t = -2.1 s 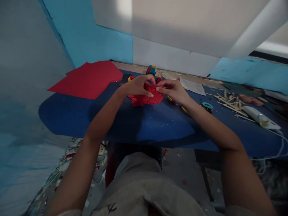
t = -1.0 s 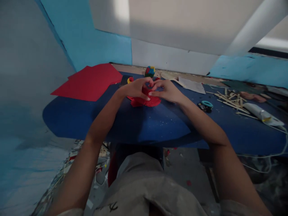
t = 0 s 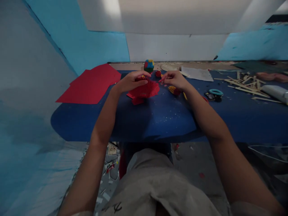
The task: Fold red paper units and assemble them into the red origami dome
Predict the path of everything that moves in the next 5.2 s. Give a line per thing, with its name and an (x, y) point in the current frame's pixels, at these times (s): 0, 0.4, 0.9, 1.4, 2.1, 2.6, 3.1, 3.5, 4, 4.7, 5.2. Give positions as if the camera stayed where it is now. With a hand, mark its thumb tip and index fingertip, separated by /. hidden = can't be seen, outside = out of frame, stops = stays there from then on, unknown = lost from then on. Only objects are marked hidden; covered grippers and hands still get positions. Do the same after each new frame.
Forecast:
small folded red paper unit: (160, 81) (160, 78) (158, 85) (157, 86) (155, 85) (155, 85) (155, 82) (155, 82) (155, 82) (152, 85) (158, 78)
left hand: (148, 81)/(150, 78) (154, 91)/(154, 85) (153, 92)/(150, 90) (153, 91)/(148, 90) (153, 91)/(147, 92) (153, 92)/(146, 92) (152, 89)/(149, 89) stops
right hand: (159, 83)/(162, 81) (160, 79)/(162, 77) (157, 84)/(156, 83) (157, 87)/(156, 84) (156, 86)/(155, 84) (157, 88)/(155, 86) (155, 82)/(156, 80) (155, 83)/(155, 82) (154, 83)/(155, 82) (152, 88)/(154, 85) (156, 78)/(160, 76)

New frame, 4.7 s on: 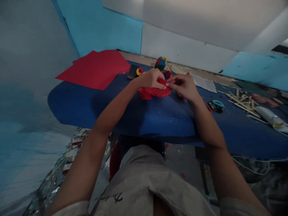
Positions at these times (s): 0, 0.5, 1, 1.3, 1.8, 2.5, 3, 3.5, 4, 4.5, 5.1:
red origami dome: (158, 88) (159, 87) (159, 87) (160, 87) (159, 87) (159, 88) (158, 88) (158, 86) (156, 82) (157, 83) (158, 84)
small folded red paper unit: (166, 83) (173, 77) (169, 80) (169, 80) (168, 80) (165, 82) hidden hidden hidden hidden hidden
small folded red paper unit: hidden hidden hidden hidden hidden hidden hidden hidden (163, 94) (169, 80) (168, 78)
left hand: (165, 88)/(160, 87) (164, 88)/(161, 86) (165, 87)/(161, 86) (165, 87)/(160, 86) (165, 87)/(160, 86) (163, 89)/(157, 88) (163, 90)/(154, 87) (161, 88)/(153, 85) (160, 84)/(157, 83) (161, 85)/(156, 83) (162, 85)/(153, 82)
right hand: (165, 85)/(167, 83) (172, 77)/(174, 76) (168, 79)/(169, 80) (167, 79)/(169, 79) (166, 80)/(168, 80) (164, 84)/(166, 83) (164, 86)/(166, 81) (168, 81)/(170, 79) (163, 96)/(162, 95) (169, 82)/(170, 80) (166, 78)/(167, 76)

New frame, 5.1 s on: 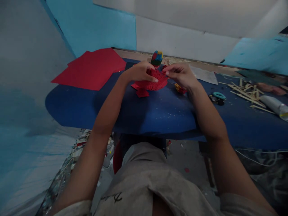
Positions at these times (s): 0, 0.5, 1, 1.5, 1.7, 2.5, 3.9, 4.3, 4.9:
red origami dome: (153, 80) (151, 81) (151, 82) (150, 81) (150, 82) (151, 81) (158, 64) (161, 72) (160, 76)
left hand: (158, 81)/(148, 79) (157, 82)/(150, 80) (158, 83)/(149, 80) (158, 81)/(148, 78) (158, 83)/(148, 79) (159, 79)/(148, 77) (156, 47)/(156, 57) (147, 46)/(153, 63) (155, 55)/(148, 66)
right hand: (162, 73)/(163, 71) (162, 74)/(163, 72) (162, 74)/(163, 72) (161, 75)/(162, 68) (160, 75)/(163, 69) (160, 74)/(163, 66) (164, 71)/(164, 59) (164, 75)/(164, 64) (158, 79)/(160, 65)

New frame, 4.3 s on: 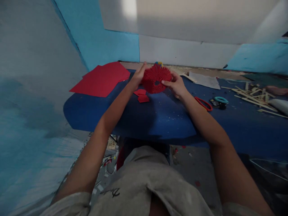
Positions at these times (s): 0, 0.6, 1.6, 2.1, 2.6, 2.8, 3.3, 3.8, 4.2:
red origami dome: (157, 80) (156, 83) (162, 81) (160, 89) stops
small red paper rectangle: (141, 92) (141, 92) (141, 92) (141, 91) (140, 91) (141, 88) (155, 77) (159, 80) (159, 80)
left hand: (146, 59)/(152, 73) (153, 66)/(147, 75) unknown
right hand: (161, 82)/(162, 72) (156, 86)/(159, 74) (162, 87)/(163, 84) (165, 99)/(161, 91) (170, 82)/(171, 81) (171, 80)/(172, 79) (158, 83)/(155, 80) (161, 80)/(161, 80) (158, 85)/(158, 77)

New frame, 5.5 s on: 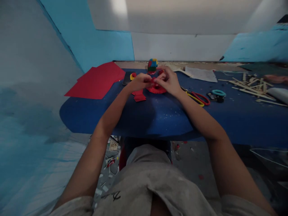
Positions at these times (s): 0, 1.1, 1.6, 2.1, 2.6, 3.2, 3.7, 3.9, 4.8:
small red paper rectangle: (153, 81) (155, 75) (155, 77) (154, 77) (156, 77) (153, 79) (153, 79) (153, 79) (153, 76)
left hand: (154, 84)/(151, 85) (155, 79)/(154, 80) (157, 79)/(155, 79) (155, 76)/(151, 79) (153, 76)/(152, 77) (150, 79)/(152, 82) (151, 78)/(152, 82) (152, 79)/(152, 83) (150, 78)/(152, 83)
right hand: (153, 82)/(154, 71) (156, 76)/(155, 74) (156, 77)/(156, 78) (153, 82)/(153, 74) (158, 78)/(157, 76) (156, 81)/(152, 80) (155, 80)/(153, 78) (154, 80)/(154, 74) (155, 81)/(155, 81)

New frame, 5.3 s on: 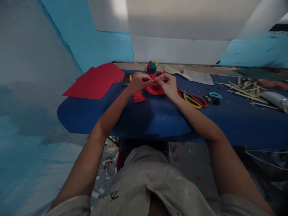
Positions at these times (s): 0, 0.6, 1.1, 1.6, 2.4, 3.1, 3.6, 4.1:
small red paper rectangle: (153, 78) (155, 75) (157, 81) (157, 78) (155, 81) (153, 79) (154, 79) (155, 86)
left hand: (152, 81)/(152, 85) (153, 78)/(154, 82) (154, 74)/(155, 84) (154, 79)/(153, 81) (154, 80)/(152, 83) (153, 77)/(152, 82) (155, 81)/(153, 84) (153, 87)/(153, 89)
right hand: (154, 79)/(154, 81) (157, 74)/(160, 72) (156, 79)/(156, 79) (164, 70)/(160, 72) (155, 84)/(155, 80) (152, 83)/(156, 77) (153, 82)/(156, 79) (155, 84)/(156, 84)

